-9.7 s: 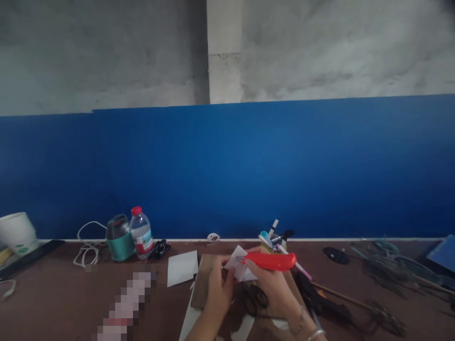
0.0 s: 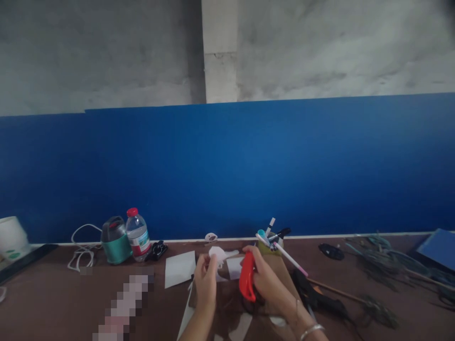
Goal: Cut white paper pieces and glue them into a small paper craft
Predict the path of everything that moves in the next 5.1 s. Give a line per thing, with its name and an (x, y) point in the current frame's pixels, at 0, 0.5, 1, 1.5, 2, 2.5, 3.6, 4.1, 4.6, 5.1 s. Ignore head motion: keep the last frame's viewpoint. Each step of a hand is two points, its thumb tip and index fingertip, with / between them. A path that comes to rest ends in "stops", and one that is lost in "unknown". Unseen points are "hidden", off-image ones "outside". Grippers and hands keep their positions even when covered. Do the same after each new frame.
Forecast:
red utility knife: (247, 276) (217, 306) stops
black scissors: (249, 302) (247, 294) (248, 289) (248, 283) (242, 280) (244, 280) (241, 273) stops
white paper sheet: (235, 268) (235, 268) (238, 268) (240, 268) (234, 280) stops
small rounded white paper cutout: (217, 254) (214, 249) (216, 246) (209, 246) (209, 246) (209, 245) (220, 248) (222, 249) stops
left hand: (216, 253)/(214, 266) (211, 251)/(212, 255) (214, 246)/(213, 252) (210, 246)/(207, 246) (210, 247)/(207, 247) (211, 246)/(208, 247) (220, 251)/(218, 250) (223, 252)/(219, 251) stops
right hand: (248, 274)/(243, 254) (253, 296)/(247, 280) unknown

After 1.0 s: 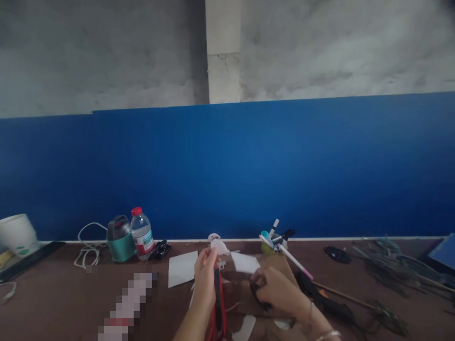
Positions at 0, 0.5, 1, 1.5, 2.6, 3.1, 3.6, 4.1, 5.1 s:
black scissors: (251, 291) (252, 285) (246, 282) (248, 282) (245, 275) (246, 276) (246, 274) (247, 274) (251, 275)
white paper sheet: (243, 269) (244, 269) (237, 282) stops
small rounded white paper cutout: (219, 247) (212, 247) (212, 247) (212, 246) (222, 249) (225, 251) (226, 251) (226, 251) (228, 255)
left hand: (216, 247)/(216, 253) (213, 247)/(210, 247) (213, 247)/(210, 247) (214, 247)/(210, 248) (223, 252)/(221, 251) (226, 253)/(222, 252) (226, 254)/(222, 253) (227, 254)/(223, 253) (227, 255)/(225, 250)

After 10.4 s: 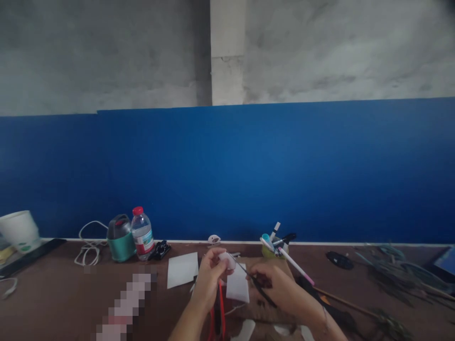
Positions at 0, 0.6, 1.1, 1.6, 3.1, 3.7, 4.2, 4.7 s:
left hand: (228, 258)/(222, 252) (228, 258)/(223, 251) (228, 257)/(223, 251) (229, 258)/(224, 251) (229, 260)/(223, 247) (231, 262)/(229, 260) (232, 264)/(230, 263) (234, 265)/(235, 258)

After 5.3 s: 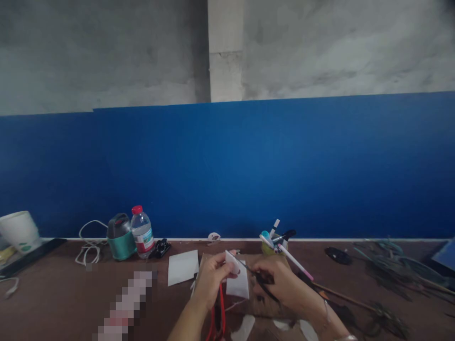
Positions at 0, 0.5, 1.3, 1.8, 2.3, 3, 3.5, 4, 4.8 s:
black scissors: (257, 276) (257, 275) (253, 265) (257, 255) (251, 263) (245, 265) (244, 267) stops
small rounded white paper cutout: (232, 261) (232, 260) (238, 262) (241, 257) (239, 260) (227, 253) (230, 255) stops
left hand: (236, 263)/(236, 254) (235, 262)/(235, 251) (240, 263)/(235, 260) (232, 256)/(233, 260) (233, 257)/(232, 255) (224, 250)/(224, 248) (227, 252)/(226, 250) stops
right hand: (258, 287)/(250, 282) (256, 288)/(248, 279) (245, 266)/(247, 254) (248, 263)/(251, 253) (246, 265)/(246, 260) (249, 275)/(236, 261) (249, 277)/(233, 262) (246, 277)/(234, 266) (245, 280)/(235, 271)

